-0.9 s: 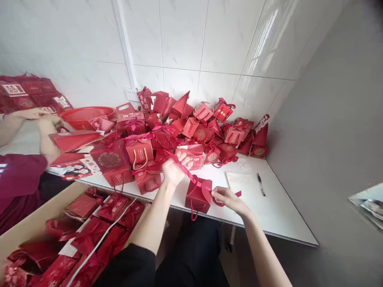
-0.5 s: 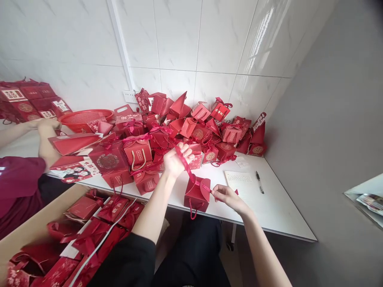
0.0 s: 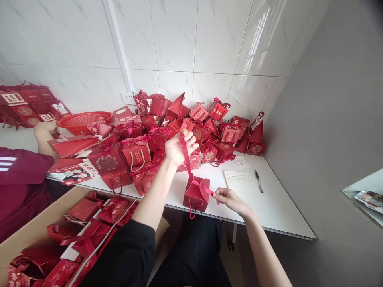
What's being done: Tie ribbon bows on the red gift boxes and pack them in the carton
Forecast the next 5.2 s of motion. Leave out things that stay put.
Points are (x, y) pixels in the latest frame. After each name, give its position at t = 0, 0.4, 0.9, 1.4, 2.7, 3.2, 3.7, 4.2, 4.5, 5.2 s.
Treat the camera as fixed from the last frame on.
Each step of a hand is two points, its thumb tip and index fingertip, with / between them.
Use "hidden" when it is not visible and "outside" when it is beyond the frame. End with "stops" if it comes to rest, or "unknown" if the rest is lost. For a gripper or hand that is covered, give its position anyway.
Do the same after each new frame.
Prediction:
left hand: (185, 133)/(182, 136) (184, 126)/(181, 128) (191, 115)/(190, 118) (178, 138)/(176, 139) (196, 141)/(193, 144) (199, 146)/(200, 147) (199, 143)/(200, 147) (197, 145)/(200, 151) (199, 149)/(201, 154) (196, 154)/(202, 159)
right hand: (212, 194)/(217, 200) (216, 195)/(221, 203) (224, 197)/(229, 206) (244, 178)/(243, 186) (208, 151)/(207, 151) (200, 149)/(202, 153) (199, 147)/(203, 147) (200, 159)/(197, 162) (196, 160)/(203, 156) (204, 157)/(200, 151)

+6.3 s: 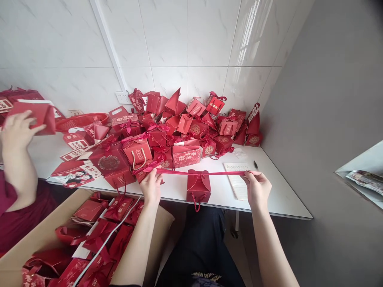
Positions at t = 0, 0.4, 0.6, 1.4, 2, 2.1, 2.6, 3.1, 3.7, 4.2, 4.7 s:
left hand: (156, 168)/(157, 168) (152, 173)/(152, 176) (150, 175)/(140, 167) (188, 177)/(184, 185) (187, 181)/(182, 188) (186, 181)/(180, 187) (185, 182)/(180, 189) (178, 187)/(178, 190) (188, 158)/(189, 167) (187, 146)/(192, 149) (195, 178)/(197, 178)
right hand: (245, 172)/(249, 174) (245, 178)/(248, 179) (244, 183)/(247, 178) (208, 178)/(213, 184) (212, 180)/(219, 185) (212, 181)/(220, 185) (214, 181)/(222, 185) (216, 177)/(224, 183) (218, 148)/(210, 157) (218, 152)/(209, 155) (202, 178)/(201, 180)

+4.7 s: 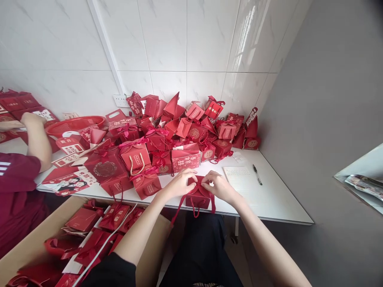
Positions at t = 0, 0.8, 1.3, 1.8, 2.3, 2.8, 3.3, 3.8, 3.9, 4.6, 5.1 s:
small red gift box with ribbon: (198, 193) (199, 190) (200, 190) (199, 190) (199, 190) (198, 187) (198, 187) (198, 188) (197, 187) (197, 189) (202, 183)
left hand: (195, 184)/(197, 184) (197, 186)/(198, 188) (198, 186)/(199, 188) (197, 185)/(198, 187) (191, 199)/(185, 198) (188, 185)/(181, 192) (183, 184)/(180, 190) (178, 195)/(173, 200) (174, 190)/(170, 196) (196, 152)/(200, 149) (200, 154)/(201, 148)
right hand: (203, 183)/(201, 186) (204, 185)/(203, 188) (203, 185)/(202, 190) (205, 186)/(204, 189) (208, 182)/(212, 190) (211, 181)/(216, 187) (213, 184)/(217, 188) (222, 180)/(228, 187) (228, 171)/(229, 178) (213, 154)/(206, 150) (210, 155)/(204, 146)

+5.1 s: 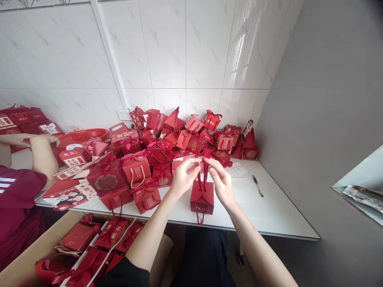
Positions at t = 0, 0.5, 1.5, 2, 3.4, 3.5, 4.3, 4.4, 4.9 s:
small red gift box with ribbon: (202, 197) (198, 205) (205, 208) (210, 210) (209, 207) (209, 207) (207, 205) stops
left hand: (200, 167)/(201, 161) (206, 164)/(204, 165) (212, 182)/(215, 175) (209, 199)/(212, 203) (206, 203)/(207, 204) (206, 202)/(208, 203) (200, 199)/(199, 198) (198, 200)/(195, 200) (194, 197)/(189, 205)
right hand: (210, 168)/(204, 159) (215, 163)/(209, 159) (214, 156)/(215, 157) (223, 164)/(225, 165) (213, 202)/(213, 206) (214, 202)/(213, 206) (218, 195)/(218, 194) (219, 191)/(220, 196) (222, 197)/(228, 204)

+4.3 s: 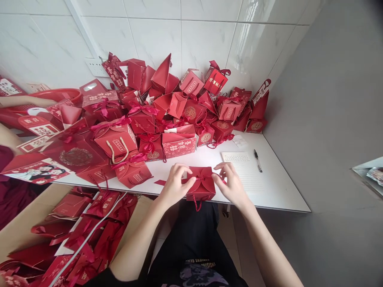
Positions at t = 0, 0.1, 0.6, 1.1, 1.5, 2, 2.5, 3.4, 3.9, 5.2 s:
small red gift box with ribbon: (200, 183) (200, 183) (199, 181) (199, 181) (199, 185) (199, 190) (201, 194) (201, 183) (199, 187) (195, 184)
left hand: (192, 177)/(191, 175) (189, 178)/(186, 177) (185, 175)/(179, 182) (182, 177)/(175, 184) (178, 164)/(176, 169) (194, 144)/(206, 137) (191, 148)/(199, 146) (191, 182)/(183, 189) (188, 187)/(180, 193) (187, 176)/(182, 184)
right hand: (213, 174)/(213, 172) (215, 169)/(215, 173) (217, 176)/(223, 182) (218, 174)/(225, 179) (236, 153)/(234, 161) (214, 145)/(216, 133) (223, 147)/(222, 146) (213, 180)/(217, 187) (211, 183)/(213, 186) (202, 179)/(199, 181)

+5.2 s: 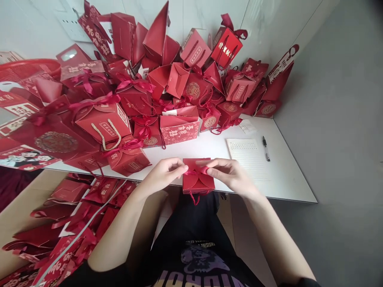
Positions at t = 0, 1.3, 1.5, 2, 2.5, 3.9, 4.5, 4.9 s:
left hand: (189, 167)/(183, 176) (199, 158)/(198, 156) (194, 160)/(192, 165) (195, 172)/(194, 170) (196, 170)/(193, 171) (190, 167)/(190, 169) (188, 176)/(187, 179) (190, 177)/(189, 177)
right hand: (206, 171)/(203, 173) (193, 170)/(204, 168) (193, 169)/(204, 169) (196, 169)/(205, 172) (199, 171)/(201, 172) (210, 174)/(206, 175) (223, 175)/(216, 174) (191, 170)/(195, 170)

